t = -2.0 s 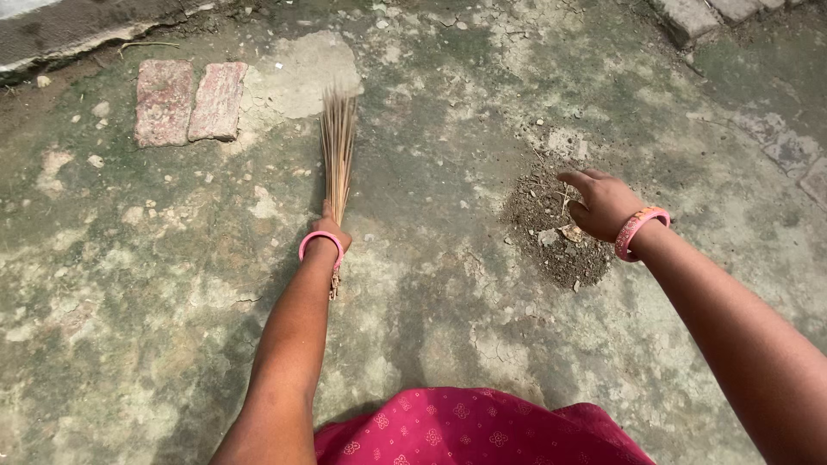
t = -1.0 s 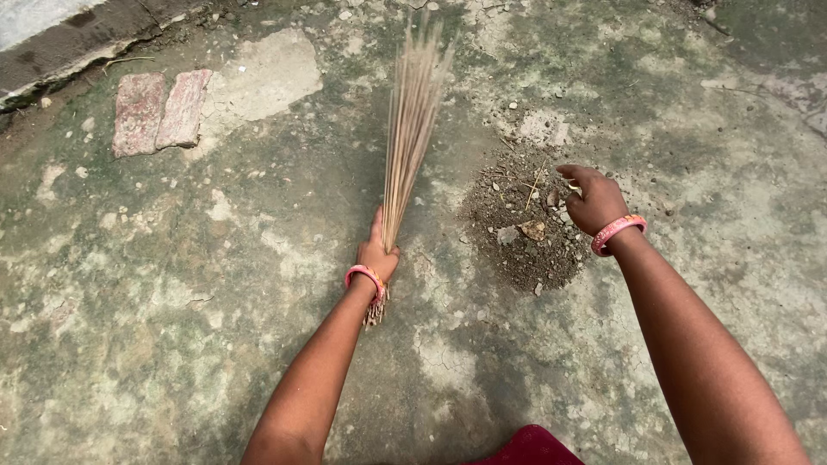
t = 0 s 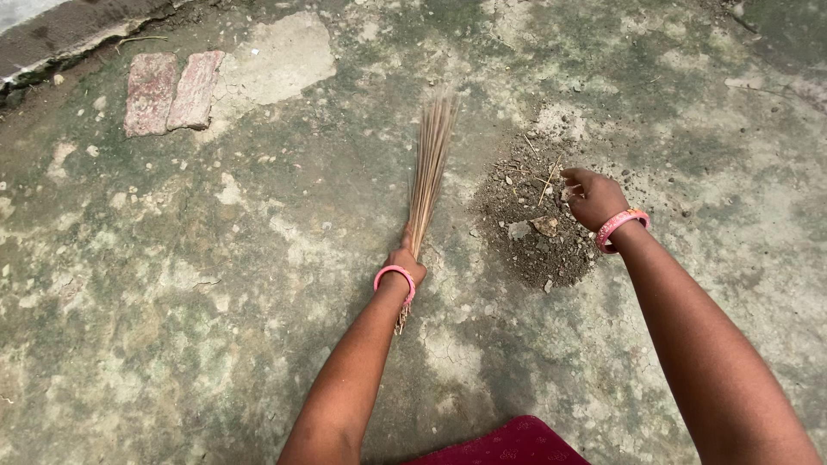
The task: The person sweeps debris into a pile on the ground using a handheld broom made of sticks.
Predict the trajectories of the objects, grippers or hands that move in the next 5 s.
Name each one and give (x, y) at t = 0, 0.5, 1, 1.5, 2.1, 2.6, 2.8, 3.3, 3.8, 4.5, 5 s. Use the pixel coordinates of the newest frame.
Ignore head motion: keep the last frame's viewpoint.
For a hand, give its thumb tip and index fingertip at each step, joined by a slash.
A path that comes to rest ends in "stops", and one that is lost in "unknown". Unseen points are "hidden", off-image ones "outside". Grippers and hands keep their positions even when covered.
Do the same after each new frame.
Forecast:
stick broom: (421, 211) (496, 174) (525, 232) (623, 218) (584, 280) (594, 230) (484, 264) (566, 228) (500, 265) (409, 252) (499, 194)
pile of dirt and debris: (540, 213) (540, 213) (539, 203) (559, 210) (582, 188) (612, 192) (609, 196) (622, 190) (621, 199) stops
left hand: (417, 269)/(405, 222) (474, 245)/(479, 232) (427, 241)/(434, 227) (419, 237)/(432, 222) (443, 243)/(458, 233) (430, 252)/(444, 238) (431, 248)/(444, 234) (423, 231)/(424, 236) (414, 229)/(413, 212) (403, 222)/(407, 204) (392, 228)/(398, 212)
right hand: (577, 197)/(564, 174) (509, 243)/(516, 217) (570, 281)/(533, 255) (627, 258)/(616, 213) (633, 316)/(581, 291) (600, 269)/(589, 228) (536, 308)/(498, 291) (596, 276)/(569, 245) (554, 284)/(499, 269) (464, 278)/(416, 273) (544, 247)/(505, 222)

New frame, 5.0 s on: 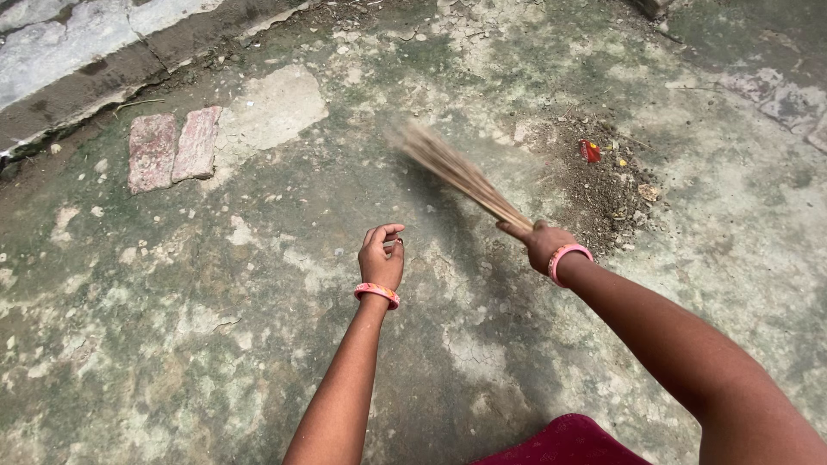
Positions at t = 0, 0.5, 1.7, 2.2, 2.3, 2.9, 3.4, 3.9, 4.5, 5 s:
stick broom: (491, 201) (541, 198) (530, 189) (567, 215) (531, 237) (512, 258) (427, 251) (518, 174) (244, 138) (415, 148)
left hand: (398, 243)/(402, 228) (404, 243)/(407, 227) (522, 172)/(536, 157) (510, 180)/(524, 159) (491, 184)/(504, 164) (383, 150)/(386, 144) (349, 119)/(354, 111) (334, 153)/(335, 154) (293, 166)/(259, 163) (393, 193)/(395, 149)
right hand: (539, 245)/(500, 227) (584, 243)/(545, 224) (551, 246)/(527, 214) (598, 265)/(560, 233) (583, 280)/(535, 262) (567, 281)/(520, 269) (485, 273)/(439, 270) (515, 232)/(512, 185) (443, 207)/(453, 180) (454, 213)/(457, 189)

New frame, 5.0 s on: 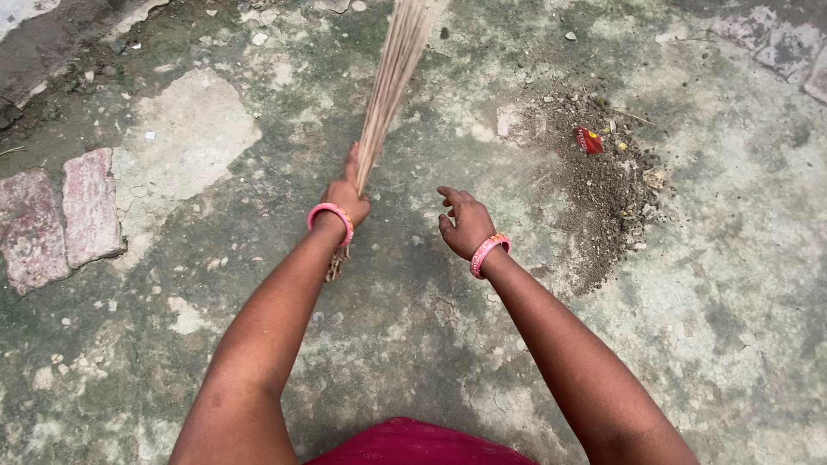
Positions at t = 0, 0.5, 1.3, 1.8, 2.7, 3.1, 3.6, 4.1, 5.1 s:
stick broom: (372, 139) (413, 167) (468, 152) (497, 136) (546, 225) (655, 193) (662, 207) (607, 335) (771, 188)
pile of dirt and debris: (601, 178) (601, 178) (601, 178) (601, 178) (601, 178) (605, 190) (614, 183) (634, 164) (699, 137)
red wrapper: (589, 141) (589, 141) (589, 141) (589, 141) (589, 141) (653, 128) (683, 124) (683, 124) hidden
left hand: (359, 203)/(347, 146) (399, 214)/(396, 158) (417, 201)/(434, 151) (486, 177)/(478, 167) (488, 209)/(487, 198) (489, 248)/(488, 224) (498, 243)/(499, 220) (503, 224)/(506, 211) (473, 252)/(475, 238)
right hand: (443, 219)/(440, 189) (472, 237)/(464, 209) (497, 254)/(487, 236) (482, 210)/(474, 220) (609, 268)/(557, 245) (694, 252)/(655, 203) (693, 270)/(702, 261) (694, 346)/(631, 353) (775, 253)/(768, 193)

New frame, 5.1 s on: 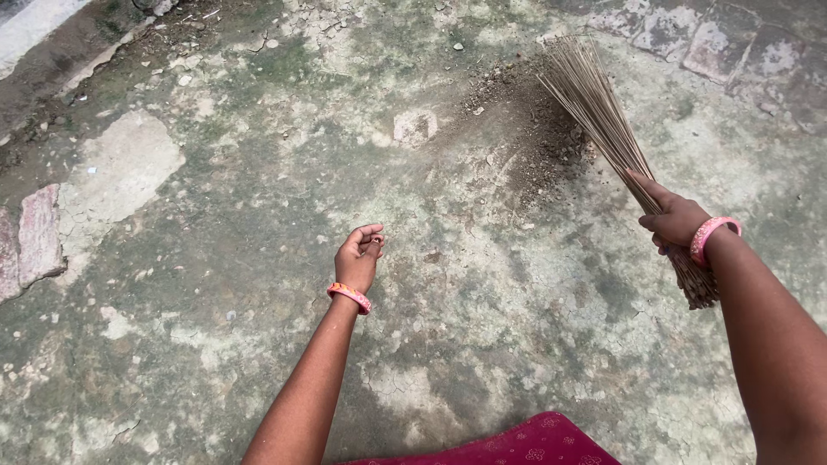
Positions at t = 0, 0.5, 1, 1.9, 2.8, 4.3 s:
stick broom: (629, 165) (531, 236) (577, 222) (474, 218) (544, 213) (636, 214)
pile of dirt and debris: (549, 123) (551, 112) (551, 112) (551, 112) (551, 112) (549, 96)
left hand: (378, 240)/(381, 227) (410, 222)/(404, 185) (385, 229)/(379, 197) (388, 228)/(387, 204) (391, 223)/(393, 199) (417, 219)/(421, 195)
right hand: (641, 224)/(629, 171) (589, 277)/(540, 259) (640, 271)/(588, 246) (529, 249)/(477, 236) (594, 251)/(542, 230) (702, 256)/(634, 229)

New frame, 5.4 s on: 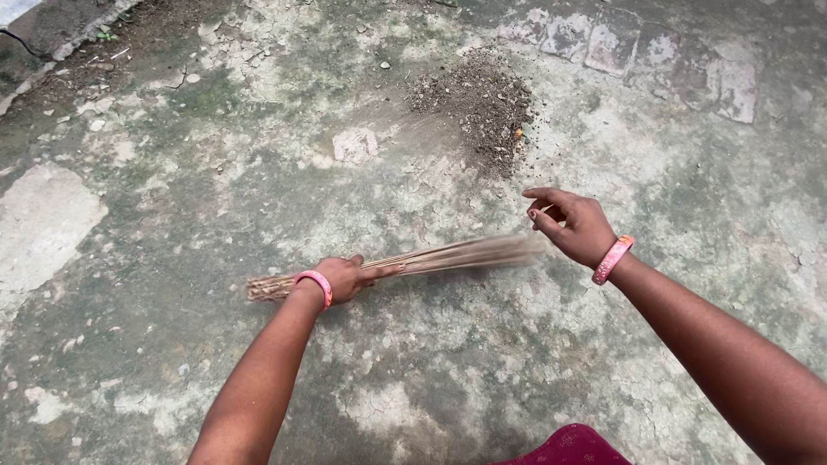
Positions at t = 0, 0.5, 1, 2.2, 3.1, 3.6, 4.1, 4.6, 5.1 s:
stick broom: (394, 265) (370, 175) (404, 187) (398, 234) (374, 243) (398, 160) (327, 245) (356, 181) (395, 148)
pile of dirt and debris: (481, 107) (477, 106) (477, 90) (483, 100) stops
left hand: (367, 285)/(393, 270) (363, 203)/(381, 171) (387, 220)/(401, 188) (383, 256)/(411, 228) (360, 265)/(383, 236) (452, 222)/(434, 211) (200, 174)/(192, 157) (186, 170)/(175, 153) (169, 187)/(162, 170)
right hand: (532, 215)/(526, 196) (552, 215)/(546, 206) (568, 205)/(559, 198) (579, 240)/(570, 234) (572, 262)/(565, 257) (437, 264)/(435, 237) (397, 272)/(343, 270) (373, 244)/(355, 230) (387, 200)/(382, 173)

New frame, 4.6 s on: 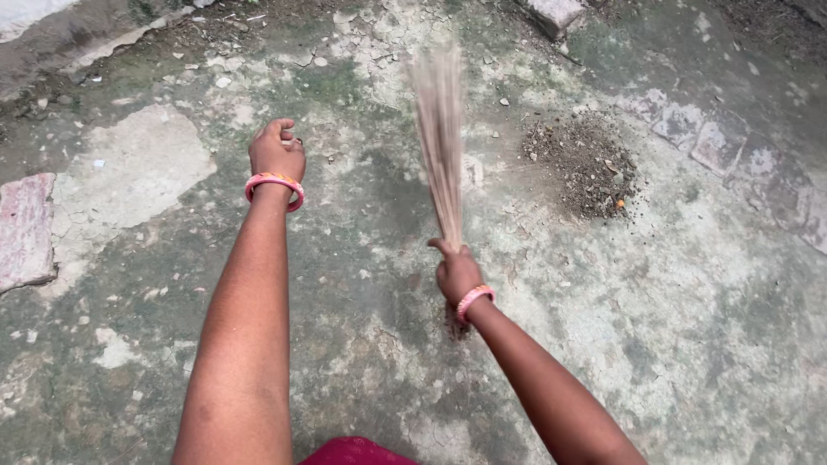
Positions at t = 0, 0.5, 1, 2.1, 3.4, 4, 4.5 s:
stick broom: (447, 200) (491, 178) (462, 130) (592, 215) (619, 262) (600, 240) (634, 246)
pile of dirt and debris: (584, 161) (584, 161) (584, 161) (579, 168) (608, 185) (615, 177) (602, 171)
left hand: (296, 144)/(290, 125) (270, 153)/(268, 135) (287, 162)/(290, 145) (337, 142)/(341, 119) (461, 263)/(461, 237) (448, 265)/(444, 248) (498, 265)/(498, 248)
right hand: (445, 265)/(431, 246) (468, 225)/(468, 198) (453, 177)/(457, 141) (566, 252)/(580, 214) (623, 318)/(614, 278) (628, 299)/(601, 268) (664, 292)/(632, 260)

